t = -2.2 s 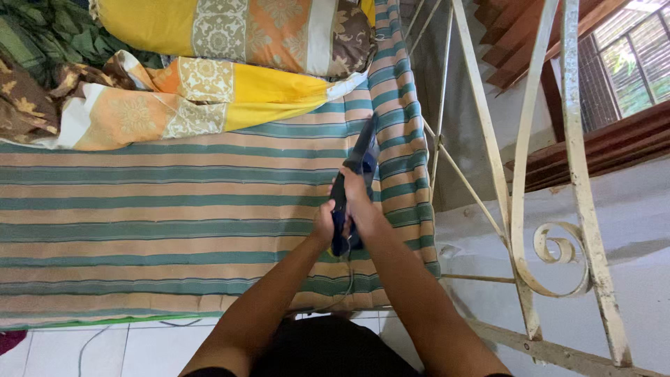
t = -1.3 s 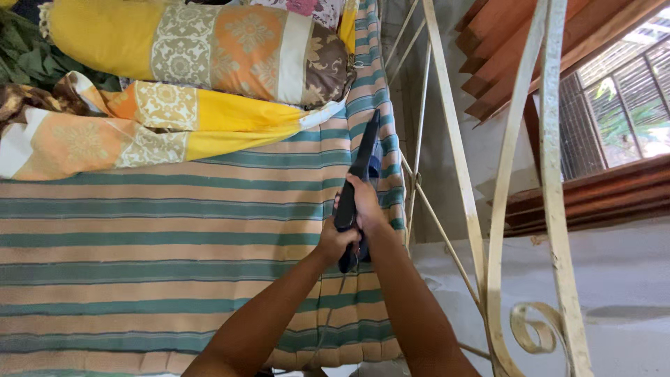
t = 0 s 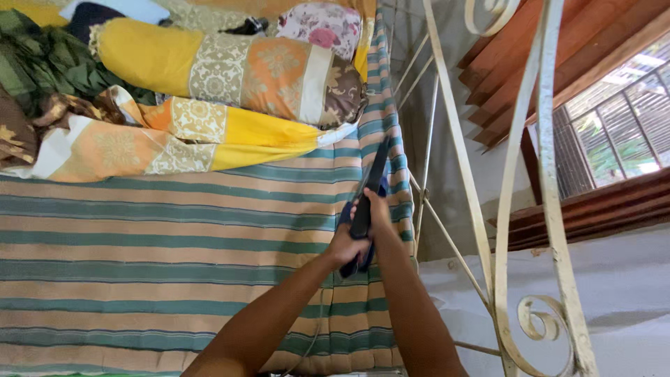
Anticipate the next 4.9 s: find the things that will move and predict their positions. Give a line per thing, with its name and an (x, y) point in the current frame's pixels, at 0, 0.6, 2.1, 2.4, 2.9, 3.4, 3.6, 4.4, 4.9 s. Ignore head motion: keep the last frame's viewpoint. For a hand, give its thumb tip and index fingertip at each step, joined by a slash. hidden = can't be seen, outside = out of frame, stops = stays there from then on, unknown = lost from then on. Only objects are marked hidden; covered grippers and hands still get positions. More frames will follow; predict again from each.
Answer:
blue and black handheld vacuum cleaner: (368, 199) (345, 259) (301, 255) (306, 248) (324, 212) (325, 200) (320, 205) (293, 304) (265, 311)
left hand: (368, 242)/(366, 245) (349, 322)/(345, 326) (291, 299)/(289, 301) (290, 299)/(290, 295) (318, 255)/(318, 251) (328, 234)/(326, 238) (330, 244)/(326, 252) (273, 347)/(281, 342) (208, 337)/(232, 353)
right hand: (366, 189)/(362, 197) (346, 249)/(340, 258) (291, 232)/(285, 242) (291, 232)/(286, 240) (313, 193)/(308, 203) (322, 181)/(316, 191) (325, 186)/(319, 196) (285, 280)/(274, 295) (240, 304)/(246, 340)

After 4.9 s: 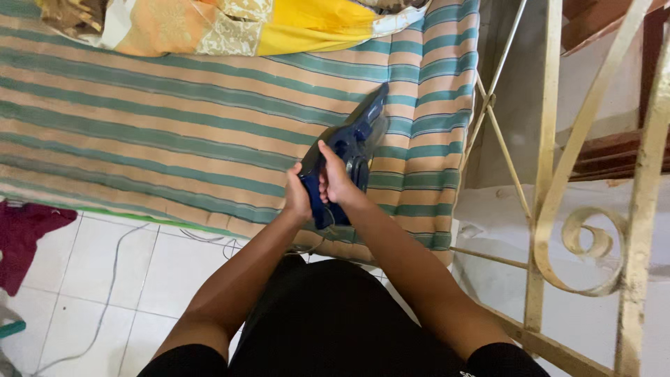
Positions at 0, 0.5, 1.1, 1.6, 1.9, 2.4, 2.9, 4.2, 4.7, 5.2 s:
blue and black handheld vacuum cleaner: (347, 150) (359, 80) (351, 85) (344, 137) (341, 172) (340, 180) (358, 116) (316, 165) (277, 184) (302, 136)
left hand: (298, 162)/(318, 178) (325, 89)/(342, 101) (310, 97)/(329, 108) (310, 146)/(328, 161) (320, 182)/(335, 196) (310, 190)/(326, 207) (330, 135)/(343, 143) (290, 172)/(302, 189) (250, 188)/(267, 204) (273, 146)/(288, 162)
right hand: (323, 142)/(327, 175) (347, 62)/(343, 85) (333, 78)/(328, 102) (332, 123)/(323, 148) (337, 156)/(327, 182) (331, 166)/(325, 190) (350, 107)/(338, 121) (317, 149)/(302, 170) (276, 163)/(266, 187) (295, 123)/(286, 144)

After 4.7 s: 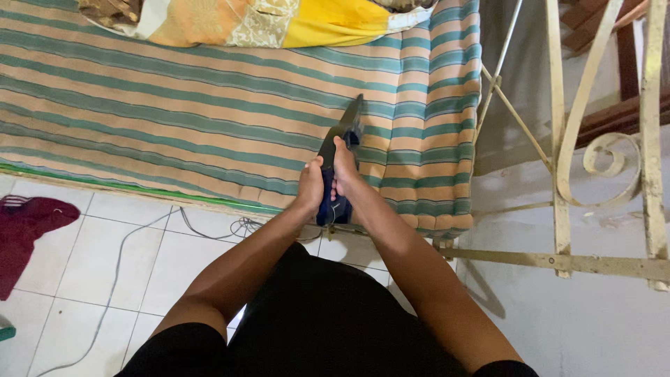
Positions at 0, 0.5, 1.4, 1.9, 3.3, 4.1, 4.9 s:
blue and black handheld vacuum cleaner: (341, 155) (356, 116) (369, 95) (354, 149) (384, 84) (333, 151) (275, 144)
left hand: (318, 157)/(332, 174) (330, 125)/(343, 140) (359, 100)/(370, 117) (339, 160)/(351, 173) (380, 82)/(388, 97) (307, 154)/(323, 174) (244, 154)/(267, 168)
right hand: (338, 137)/(329, 159) (350, 105)/(339, 125) (372, 83)/(358, 100) (354, 138)/(340, 159) (389, 66)/(375, 81) (327, 133)/(319, 155) (265, 128)/(259, 151)

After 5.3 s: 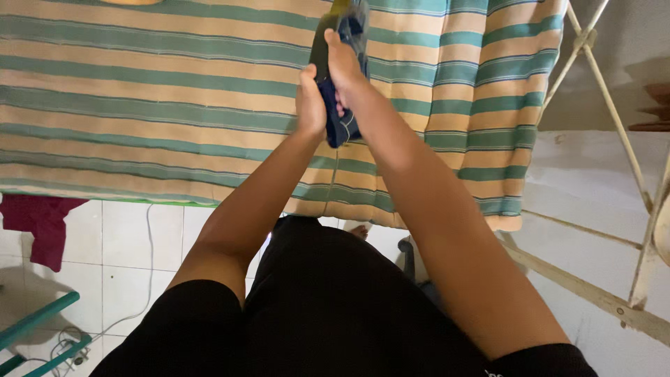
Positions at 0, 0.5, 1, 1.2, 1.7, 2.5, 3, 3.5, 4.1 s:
blue and black handheld vacuum cleaner: (341, 58) (346, 66) (332, 122) (318, 150) (317, 152) (396, 67) (403, 73) (375, 122) (314, 185)
left hand: (308, 65)/(334, 90) (313, 77)/(338, 97) (306, 138)/(326, 150) (293, 165)/(313, 178) (286, 165)/(309, 180) (381, 66)/(395, 83) (389, 76)/(402, 90) (349, 128)/(368, 145) (293, 194)/(314, 211)
right hand: (331, 29)/(320, 59) (336, 39)/(327, 70) (324, 102)/(315, 128) (310, 129)/(306, 159) (309, 131)/(300, 161) (399, 35)/(383, 54) (408, 46)/(390, 65) (374, 93)/(362, 120) (312, 158)/(295, 190)

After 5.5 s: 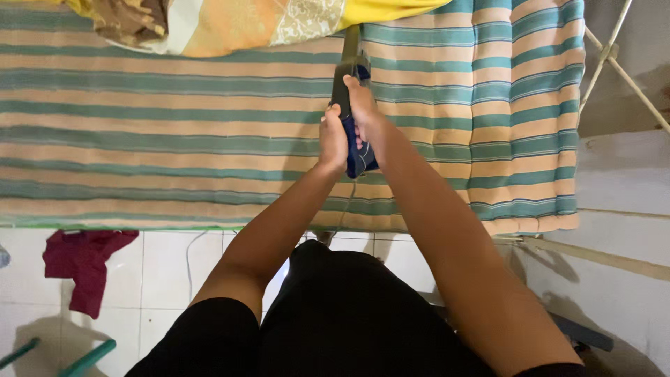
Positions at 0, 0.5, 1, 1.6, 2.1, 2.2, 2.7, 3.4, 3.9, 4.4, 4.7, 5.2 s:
blue and black handheld vacuum cleaner: (354, 96) (364, 86) (345, 141) (346, 139) (376, 102) (381, 94) (388, 69) (375, 109) (339, 164) (346, 107) (358, 85) (354, 105)
left hand: (334, 105)/(353, 123) (348, 94)/(366, 110) (321, 155)/(342, 172) (324, 145)/(343, 164) (359, 104)/(376, 120) (367, 93)/(382, 111) (378, 63)/(392, 80) (358, 112)/(373, 133) (325, 175)/(342, 194) (344, 105)/(359, 131) (375, 72)/(382, 99) (375, 97)/(379, 129)
right hand: (349, 76)/(340, 102) (363, 64)/(352, 88) (341, 126)/(333, 152) (344, 117)/(336, 142) (374, 80)/(362, 105) (380, 68)/(370, 91) (390, 42)/(377, 60) (376, 88)/(362, 109) (345, 144)/(324, 166) (356, 81)/(337, 98) (379, 51)/(358, 68) (381, 76)/(360, 91)

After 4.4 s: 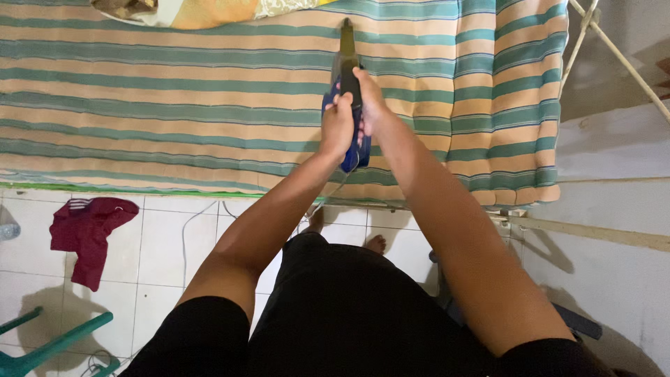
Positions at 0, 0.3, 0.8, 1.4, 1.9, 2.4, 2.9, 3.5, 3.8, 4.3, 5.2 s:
blue and black handheld vacuum cleaner: (348, 94) (361, 72) (357, 92) (346, 138) (342, 189) (347, 167) (374, 117) (392, 60) (381, 74) (339, 137) (291, 185)
left hand: (345, 91)/(360, 118) (378, 58)/(385, 86) (378, 84)/(381, 117) (358, 127)/(364, 157) (392, 235)/(372, 197) (407, 216)/(392, 203) (446, 150)/(408, 163) (460, 62)/(423, 48) (447, 92)/(413, 60) (386, 165)/(364, 177) (321, 203)/(306, 223)
right hand: (359, 68)/(340, 86) (383, 39)/(362, 56) (385, 65)/(363, 79) (371, 102)/(349, 117) (383, 157)/(359, 169) (377, 149)/(373, 159) (410, 98)/(406, 106) (427, 27)/(426, 38) (415, 50)/(410, 62) (362, 117)/(365, 124) (308, 154)/(311, 161)

